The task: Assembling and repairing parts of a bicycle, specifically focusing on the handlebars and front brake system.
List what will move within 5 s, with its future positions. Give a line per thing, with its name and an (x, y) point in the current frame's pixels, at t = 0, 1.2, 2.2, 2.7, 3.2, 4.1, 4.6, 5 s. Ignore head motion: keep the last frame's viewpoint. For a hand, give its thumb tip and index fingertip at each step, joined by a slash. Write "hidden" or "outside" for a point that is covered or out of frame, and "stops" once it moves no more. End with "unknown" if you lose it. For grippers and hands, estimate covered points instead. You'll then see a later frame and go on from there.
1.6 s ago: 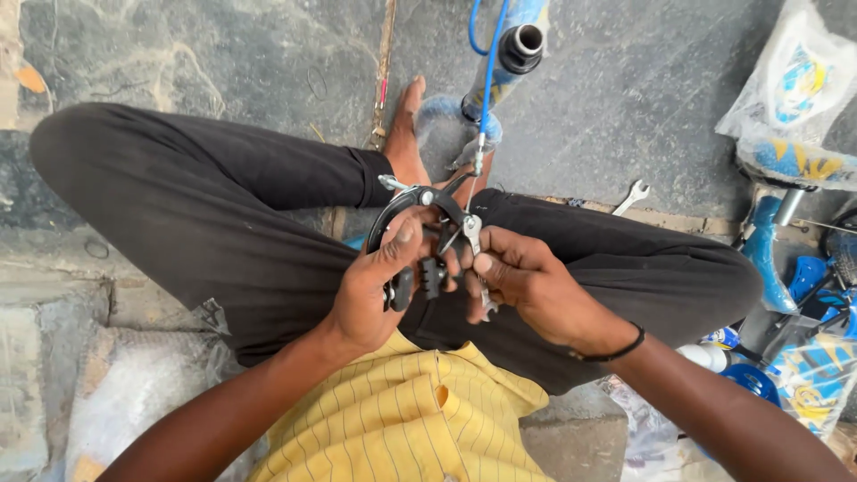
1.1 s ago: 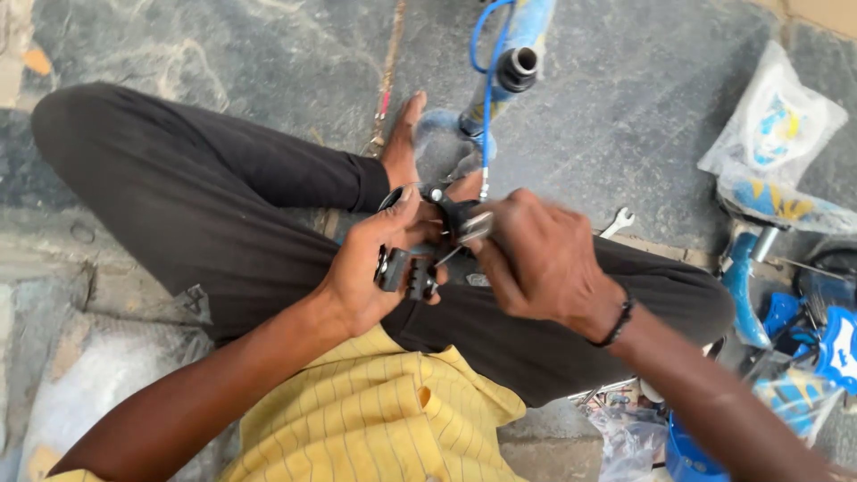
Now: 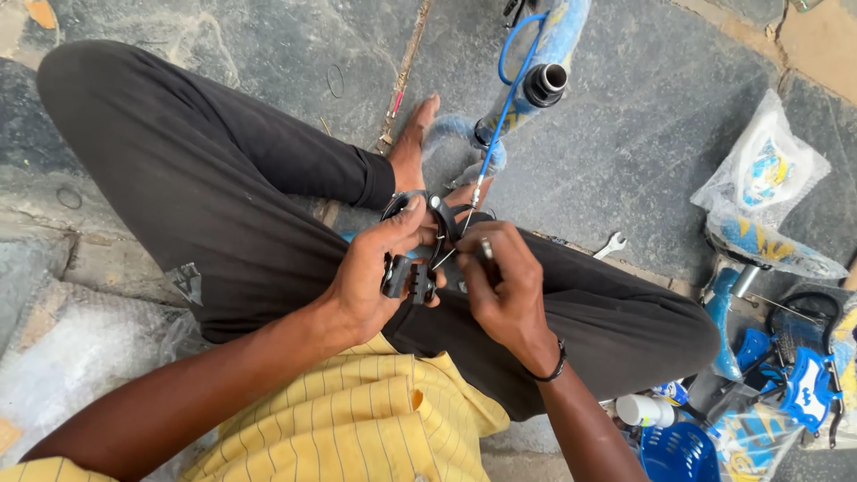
black brake caliper: (423, 236) (423, 253) (501, 277) (511, 275) (507, 286) (494, 278) stops
small silver wrench: (486, 249) (585, 252) (642, 241) (570, 269) (597, 250) (569, 255) (535, 253) (531, 269)
blue brake cable: (510, 96) (522, 82) (504, 100) stops
left hand: (410, 199)/(453, 228) (433, 348)/(447, 190) (493, 338)/(508, 218) (494, 325)/(508, 224) (469, 328)/(516, 242) (479, 336)/(501, 240) (481, 338)/(499, 245) (481, 346)/(501, 257)
right hand: (460, 254)/(468, 241) (558, 238)/(549, 218) (596, 227)/(592, 219) (563, 230)/(577, 220) (580, 232)/(574, 272) (541, 226)/(545, 237) (527, 231)/(535, 255) (527, 264)/(537, 260)

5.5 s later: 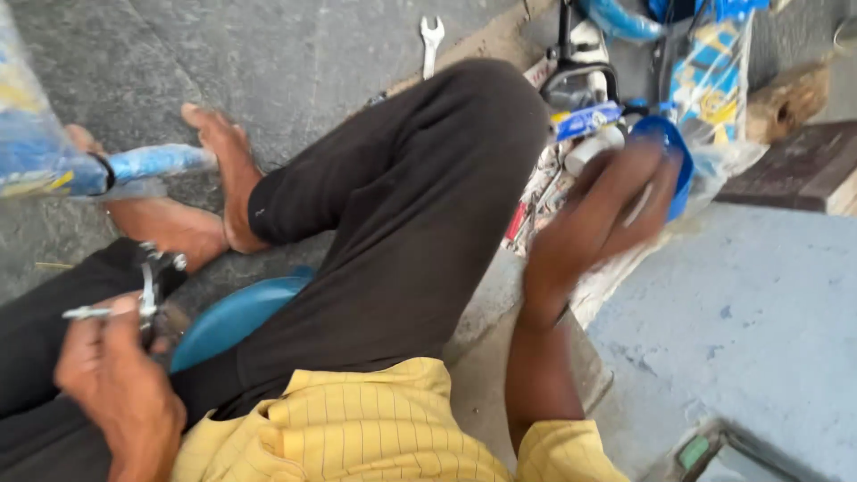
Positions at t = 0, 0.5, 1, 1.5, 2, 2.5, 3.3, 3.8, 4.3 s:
black brake caliper: (147, 297) (130, 332) (145, 293) (146, 302) (143, 302) (147, 294) (134, 303) (127, 306) (106, 314)
red-handled screwdriver: (518, 218) (504, 227) (531, 235) (283, 338) (256, 347) (269, 335) (234, 339) (240, 347) (414, 231)
left hand: (126, 307)/(147, 316) (93, 321)/(113, 347) (112, 295)/(133, 298) (85, 303)/(136, 306) (95, 299)/(142, 312) (114, 296)/(147, 314) (94, 312)/(128, 325) (86, 308)/(114, 326) (72, 326)/(96, 336)
right hand: (620, 163)/(601, 171) (501, 205)/(511, 211) (498, 252)/(507, 234) (260, 370)/(245, 337) (216, 379)/(211, 351) (237, 359)/(239, 341) (220, 374)/(185, 354) (196, 382)/(193, 360) (367, 263)/(372, 238)

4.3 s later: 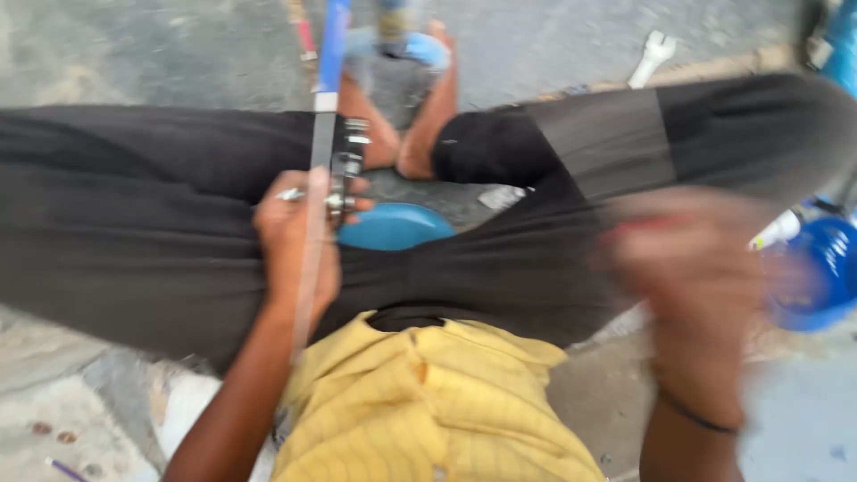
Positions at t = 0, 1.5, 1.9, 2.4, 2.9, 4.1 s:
black brake caliper: (344, 174) (410, 214) (427, 261) (381, 323) (365, 293) (369, 290)
small silver wrench: hidden (437, 226) (449, 275) (389, 284) (378, 252) (378, 208)
red-handled screwdriver: (643, 225) (586, 77) stops
left hand: (319, 171)/(329, 189) (410, 244)/(408, 175) (422, 303)/(436, 235) (376, 301)/(406, 247) (334, 240)/(374, 246) (322, 228)/(379, 217)
right hand: (636, 239)/(637, 216) (453, 244)/(438, 238) (512, 278)/(465, 270) (419, 294)/(398, 273) (379, 263)/(376, 249) (394, 226)/(393, 225)

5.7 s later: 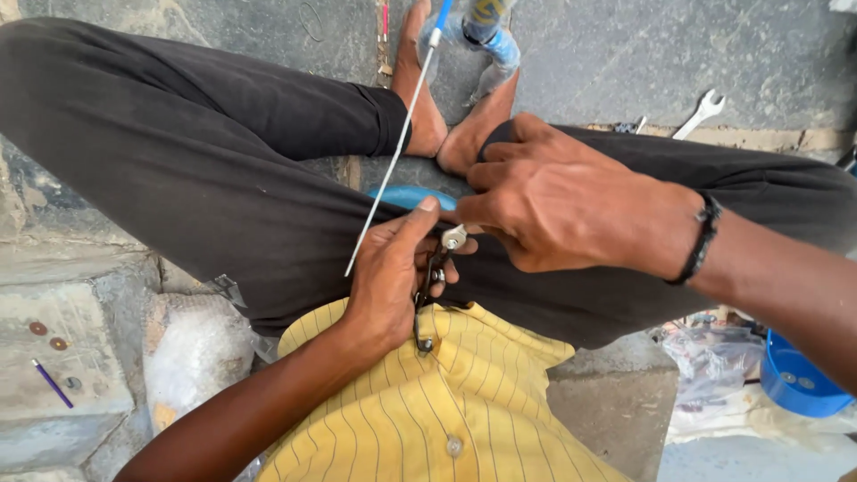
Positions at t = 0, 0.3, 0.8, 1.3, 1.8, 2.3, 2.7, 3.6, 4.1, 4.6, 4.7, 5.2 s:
black brake caliper: (431, 281) (431, 281) (436, 278) (382, 277) (382, 270) (417, 278) (432, 273) (437, 236) (428, 240) (424, 253) (417, 249) (419, 259)
small silver wrench: (461, 233) (460, 234) (474, 244) (438, 199) (421, 251) (447, 257) (423, 244) (455, 199) (451, 208) (439, 222) stops
left hand: (430, 207)/(457, 229) (430, 205)/(460, 228) (435, 206)/(465, 219) (290, 199)/(320, 197) (371, 213)/(399, 232) (423, 208)/(439, 240) (412, 188)/(440, 217) (394, 198)/(440, 198) (393, 190)/(436, 193) (390, 198)/(436, 208) (384, 200)/(431, 209) (393, 199)/(437, 213)
right hand: (497, 227)/(462, 218) (487, 228)/(463, 218) (485, 249)/(495, 248) (425, 232)/(415, 234) (434, 263)/(430, 258) (486, 269)/(469, 253) (454, 260)/(460, 242) (479, 219)/(465, 195) (447, 229)/(462, 229) (490, 207)/(440, 191) (495, 215)/(441, 179) (498, 212)/(457, 200)

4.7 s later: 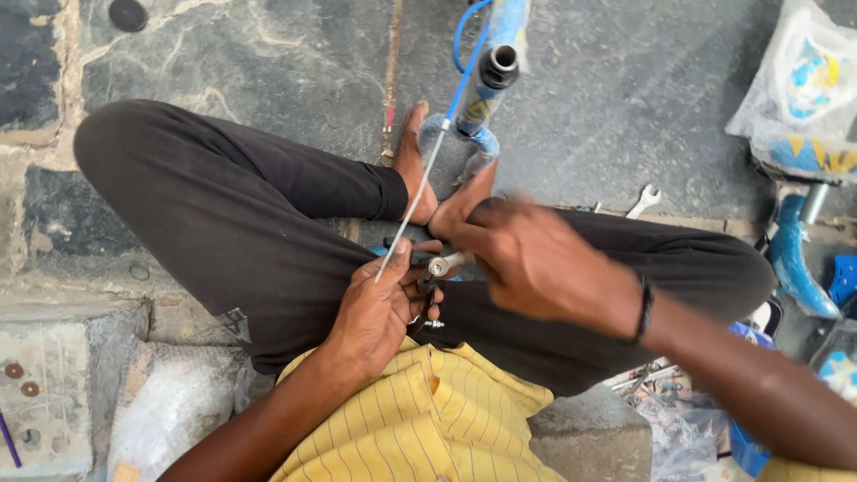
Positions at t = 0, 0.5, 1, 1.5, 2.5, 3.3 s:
black brake caliper: (426, 287) (429, 291) (453, 284) (446, 286) (454, 277) (527, 214)
small silver wrench: (453, 262) (450, 264) (481, 282) (465, 267) (470, 268) (551, 196)
blue brake cable: (466, 74) (466, 74) (466, 74) (466, 74) (466, 74) (471, 95)
left hand: (401, 245)/(438, 255) (409, 245)/(442, 258) (427, 246)/(458, 263) (437, 240)/(454, 260) (448, 244)/(462, 262) (449, 184)/(430, 144)
right hand: (489, 259)/(446, 231) (492, 255)/(460, 246) (502, 267)/(505, 254) (477, 274)/(495, 266) (479, 268)/(492, 264) (523, 215)/(524, 199)

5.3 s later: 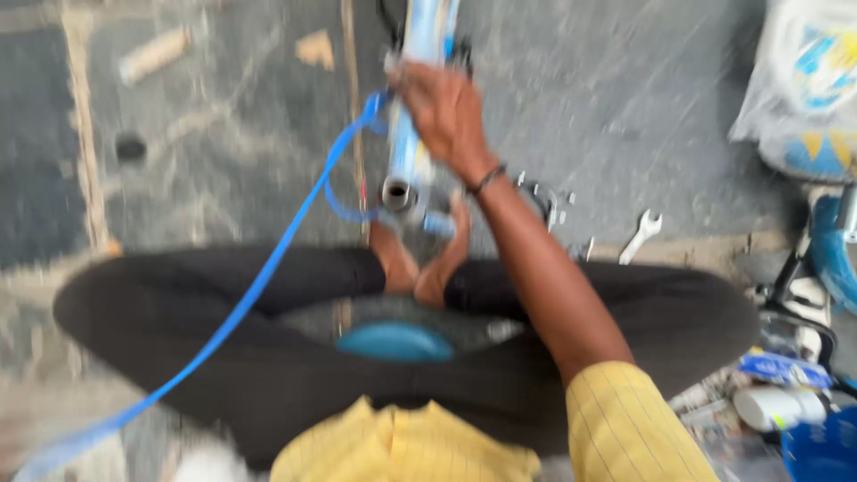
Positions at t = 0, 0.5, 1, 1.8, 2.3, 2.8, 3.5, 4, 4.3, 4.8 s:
blue brake cable: (301, 214) (347, 133) (360, 124) stops
large open-ended wrench: hidden hidden hidden hidden hidden hidden (686, 409) (417, 306) (375, 272) (460, 250)
blue plastic-wrapped bicycle frame: (412, 134) (412, 134) (412, 134) (431, 131) (432, 136) (433, 141) (447, 92) (448, 76) (452, 79) (446, 97)
right hand: (397, 69)/(406, 76) (414, 59)/(427, 78) (522, 119)/(528, 107) (597, 234)/(609, 234) (792, 390)/(779, 396) (578, 349)/(582, 353) (724, 401)/(707, 388) (411, 288)/(398, 289) (373, 244)/(366, 241) (430, 257)/(458, 270)

